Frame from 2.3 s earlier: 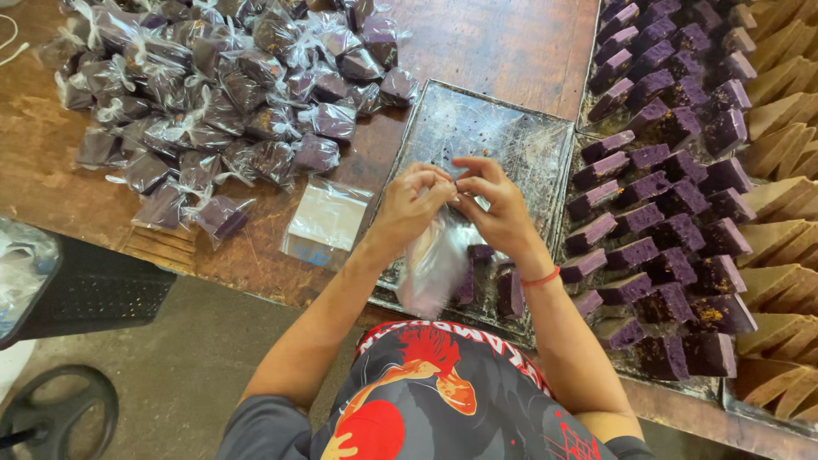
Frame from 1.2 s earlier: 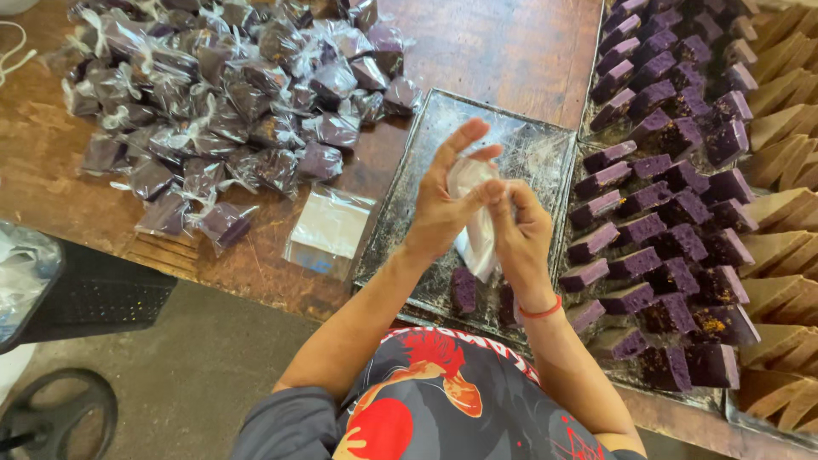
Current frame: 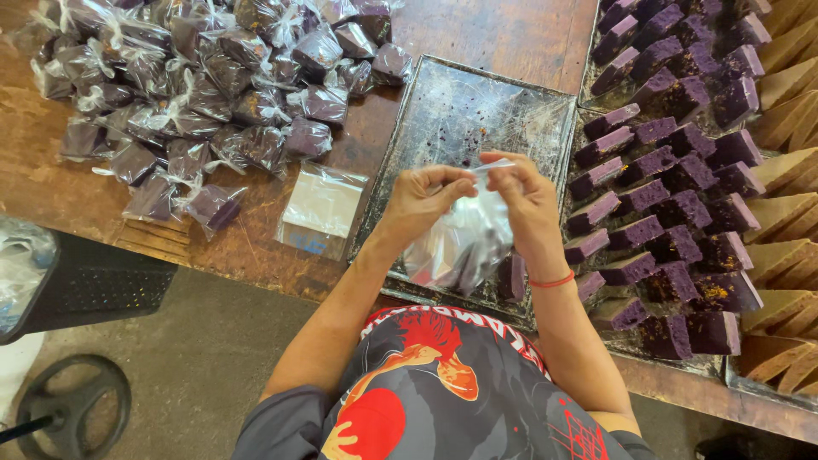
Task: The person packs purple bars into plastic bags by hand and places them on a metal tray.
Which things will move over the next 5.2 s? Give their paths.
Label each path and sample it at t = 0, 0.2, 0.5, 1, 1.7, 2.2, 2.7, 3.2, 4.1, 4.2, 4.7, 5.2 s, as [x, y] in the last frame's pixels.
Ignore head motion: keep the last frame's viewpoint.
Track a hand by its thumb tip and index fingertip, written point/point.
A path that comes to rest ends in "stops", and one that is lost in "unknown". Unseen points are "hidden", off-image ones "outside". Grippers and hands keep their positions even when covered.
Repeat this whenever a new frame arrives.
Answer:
bunch of clear plastic bags: [441, 253] [437, 255] [458, 274] [397, 226] [460, 274] [416, 248] [403, 230] [448, 258] [385, 175] [420, 246] [395, 231] [461, 221]
purple bar: [511, 277] [511, 277] [514, 269] [518, 260] [528, 197] [498, 208] [465, 198] [494, 217] [451, 215] [459, 201] [446, 203] hidden
clear plastic bag: [483, 211] [481, 206] [469, 236] [408, 181] [481, 211] [492, 204] [472, 195] [494, 213] [455, 217] [462, 203] [451, 202] hidden
left hand: [470, 186]/[468, 187] [466, 195]/[458, 195] [453, 190]/[460, 199] [405, 172]/[415, 157] [490, 213]/[500, 168] [474, 215]/[503, 169] [459, 186]/[482, 153] [463, 181]/[467, 167] [464, 172]/[465, 162] [463, 171]/[462, 174] [433, 157]/[431, 164] [467, 165]/[481, 131]
right hand: [493, 171]/[485, 177] [500, 169]/[519, 152] [477, 195]/[483, 194] [504, 278]/[543, 229] [522, 218]/[569, 192] [482, 220]/[500, 190] [494, 206]/[501, 201] [528, 185]/[521, 184] [482, 183]/[473, 173] [463, 193]/[462, 172] [477, 203]/[475, 198] [472, 195]/[481, 173]

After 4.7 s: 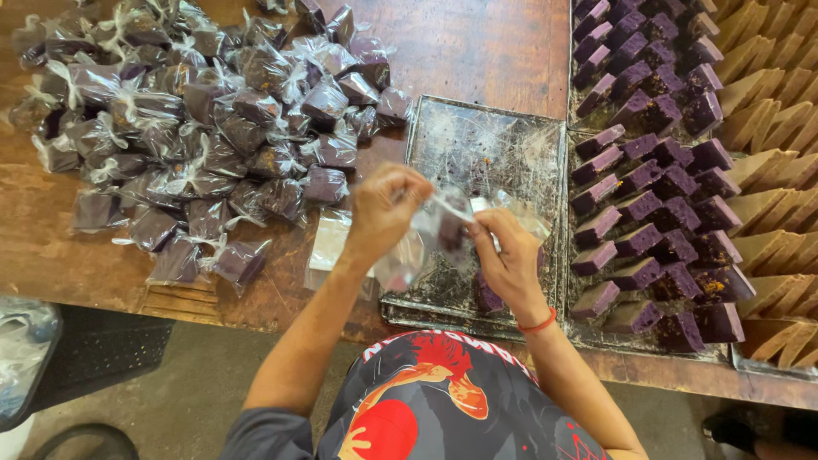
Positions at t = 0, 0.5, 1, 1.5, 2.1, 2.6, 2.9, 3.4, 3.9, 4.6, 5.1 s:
bunch of clear plastic bags: [399, 259] [463, 245] [447, 265] [438, 261] [473, 282] [366, 283] [442, 287] [439, 276] [421, 269] [406, 244] [417, 264]
purple bar: [487, 294] [487, 294] [487, 294] [487, 294] [488, 284] [489, 279] [509, 203] [490, 213] [479, 203] [482, 219] [466, 195]
clear plastic bag: hidden hidden [490, 209] [485, 224] [489, 232] [407, 249] [468, 236] [483, 211] [474, 209] [474, 220] [459, 195]
left hand: [429, 186]/[427, 192] [465, 192]/[476, 160] [472, 193]/[473, 185] [463, 211]/[463, 206] [465, 205]/[468, 188] [388, 227]/[400, 228] [455, 230]/[467, 197] [473, 217]/[487, 177] [455, 213]/[481, 179] [447, 190]/[448, 183] [457, 197]/[456, 202]
right hand: [475, 225]/[473, 221] [471, 218]/[476, 197] [534, 197]/[536, 198] [508, 209]/[529, 196] [517, 220]/[511, 225] [494, 274]/[505, 239] [516, 226]/[541, 202] [485, 241]/[490, 201] [486, 220]/[490, 215] [514, 202]/[512, 192] [476, 236]/[463, 226]

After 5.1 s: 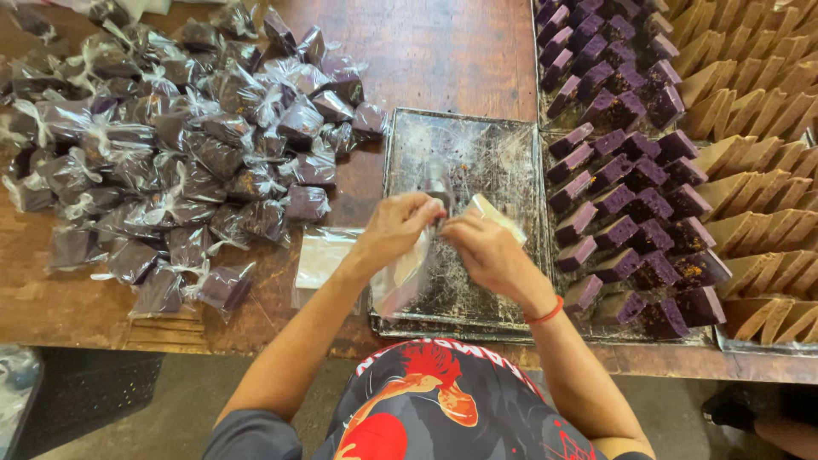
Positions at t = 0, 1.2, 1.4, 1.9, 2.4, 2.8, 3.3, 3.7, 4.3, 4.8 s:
bunch of clear plastic bags: [401, 275] [402, 268] [384, 298] [423, 279] [413, 271] [344, 232] [421, 293] [413, 288] [435, 288] [429, 288]
purple bar: [437, 204] [461, 262] [471, 248] [455, 233] [442, 228] [425, 230] [456, 256] [452, 265] [476, 264] [450, 265]
clear plastic bag: [437, 204] [458, 258] [470, 245] [455, 229] [442, 225] [428, 226] [456, 252] [452, 261] [475, 261] [450, 261]
left hand: [436, 206]/[436, 212] [389, 201]/[391, 206] [428, 238]/[426, 229] [463, 246]/[446, 210] [435, 213]/[436, 205] [421, 210]/[402, 207] [440, 224]/[450, 234] [446, 233]/[453, 239] [457, 228]/[448, 225] [444, 214]/[446, 218]
right hand: [456, 243]/[442, 235] [473, 246]/[475, 244] [487, 231]/[484, 230] [475, 211]/[468, 217] [457, 225]/[457, 217] [458, 232]/[459, 230] [463, 223]/[460, 216] [458, 234]/[455, 227] [464, 221]/[459, 222] [454, 224]/[451, 210]

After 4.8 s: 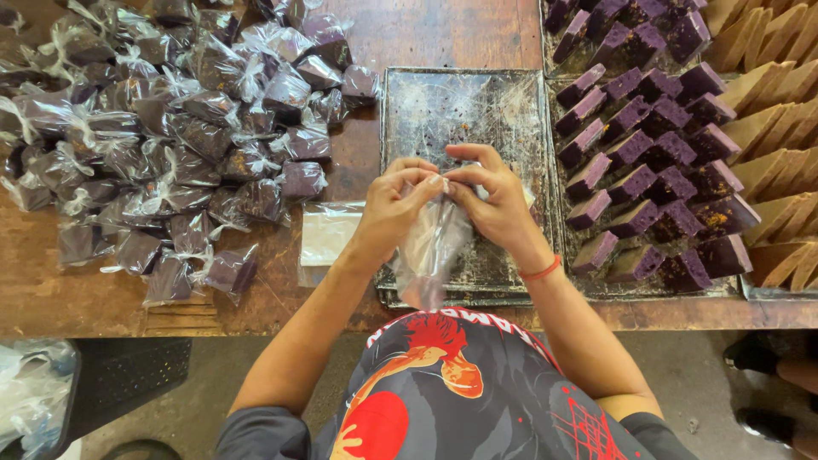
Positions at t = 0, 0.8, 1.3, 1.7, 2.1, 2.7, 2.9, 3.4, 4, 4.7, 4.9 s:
bunch of clear plastic bags: [427, 259] [365, 155] [464, 213] [435, 233] [430, 242] [444, 275] [447, 262] [410, 246] [380, 256] [414, 249] [409, 221]
purple bar: [483, 221] [483, 221] [483, 221] [483, 221] [483, 221] [483, 221] [483, 221] [483, 221] [485, 214] [480, 189] [472, 195]
clear plastic bag: hidden hidden hidden [475, 176] [483, 187] [465, 240] [470, 205] [454, 209] [415, 215] [475, 188] [465, 170]
left hand: [437, 180]/[440, 184] [324, 72]/[321, 81] [474, 167]/[466, 129] [456, 161]/[441, 134] [442, 166]/[444, 166] [458, 209]/[461, 207] [464, 204]/[458, 192] [432, 191]/[440, 186] [392, 199]/[390, 202] [456, 204]/[478, 155] [466, 212]/[487, 180]
right hand: [448, 190]/[445, 176] [469, 177]/[468, 159] [478, 172]/[471, 168] [507, 161]/[511, 162] [529, 162]/[551, 142] [470, 212]/[468, 214] [493, 191]/[508, 177] [495, 197]/[489, 205] [484, 219]/[489, 190] [469, 200]/[477, 165] [466, 183]/[461, 156]

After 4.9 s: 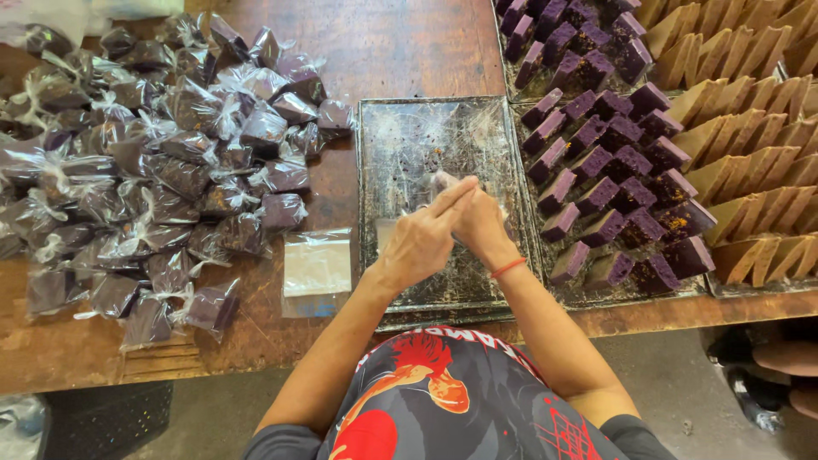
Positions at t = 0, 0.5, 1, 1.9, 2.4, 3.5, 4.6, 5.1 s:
bunch of clear plastic bags: [391, 238] [341, 211] [388, 265] [411, 301] [304, 171] [412, 272] [378, 243] [370, 283]
purple bar: [451, 210] [430, 225] [431, 175] [426, 250] [183, 70] hidden hidden hidden
purple bar: hidden [504, 228] [504, 228] [504, 228] [504, 228] [504, 228] [504, 228] [482, 231]
small stack of clear plastic bags: [467, 200] [467, 200] [467, 200] [467, 200] [467, 200] [467, 200] [467, 200] [438, 223]
clear plastic bag: [444, 187] [431, 216] [429, 175] [426, 250] [187, 70] hidden hidden hidden
clear plastic bag: hidden hidden hidden hidden hidden [458, 229] [409, 198] [392, 234]
left hand: [446, 227]/[464, 196] [422, 180]/[417, 176] [422, 192]/[418, 194] [421, 232]/[422, 231] [274, 116]/[236, 97] [419, 213]/[419, 219] [358, 187]/[365, 179] [351, 232]/[365, 221]
right hand: [445, 200]/[439, 174] [471, 192]/[467, 199] [456, 204]/[453, 194] [431, 240]/[429, 220] [467, 219]/[460, 226] [517, 191]/[507, 205] [520, 205]/[529, 225] [485, 230]/[483, 218]

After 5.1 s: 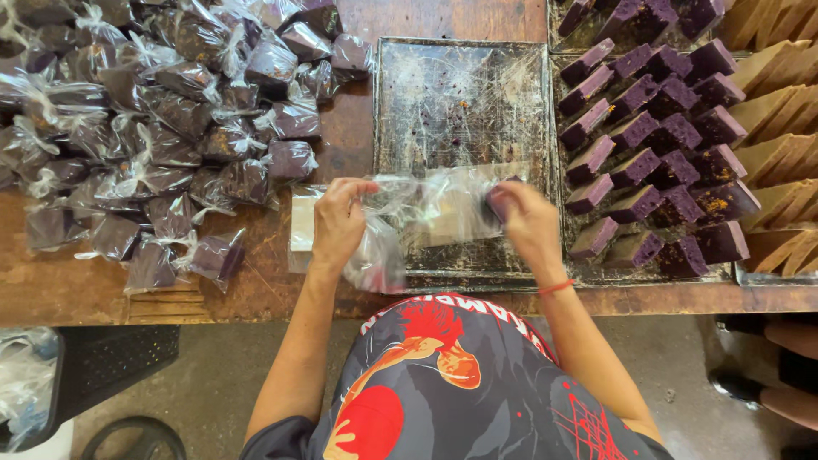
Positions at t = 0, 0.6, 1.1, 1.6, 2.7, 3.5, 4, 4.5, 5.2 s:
bunch of clear plastic bags: [374, 253] [400, 252] [397, 229] [441, 247] [387, 232] [417, 242] [408, 257] [385, 217] [320, 132]
purple bar: [593, 239] [593, 239] [543, 207] [468, 159] [409, 153] [471, 218] [460, 203] [441, 202] [318, 88]
clear plastic bag: [400, 201] [415, 184] [413, 169] [436, 154] [418, 160] [469, 201] [461, 197] [443, 203] [328, 86]
left hand: [356, 197]/[371, 185] [431, 209]/[447, 197] [398, 169]/[402, 145] [450, 170]/[455, 120] [406, 169]/[415, 109] [419, 145]/[423, 147] [439, 152]/[444, 167] [434, 156]/[429, 148] [281, 39]/[264, 33]
right hand: [501, 200]/[499, 186] [482, 208]/[508, 167] [588, 225]/[612, 199] [481, 179]/[486, 153] [456, 157]/[429, 143] [495, 142]/[488, 143] [450, 137]/[442, 127] [454, 152]/[438, 149] [456, 174]/[455, 143]

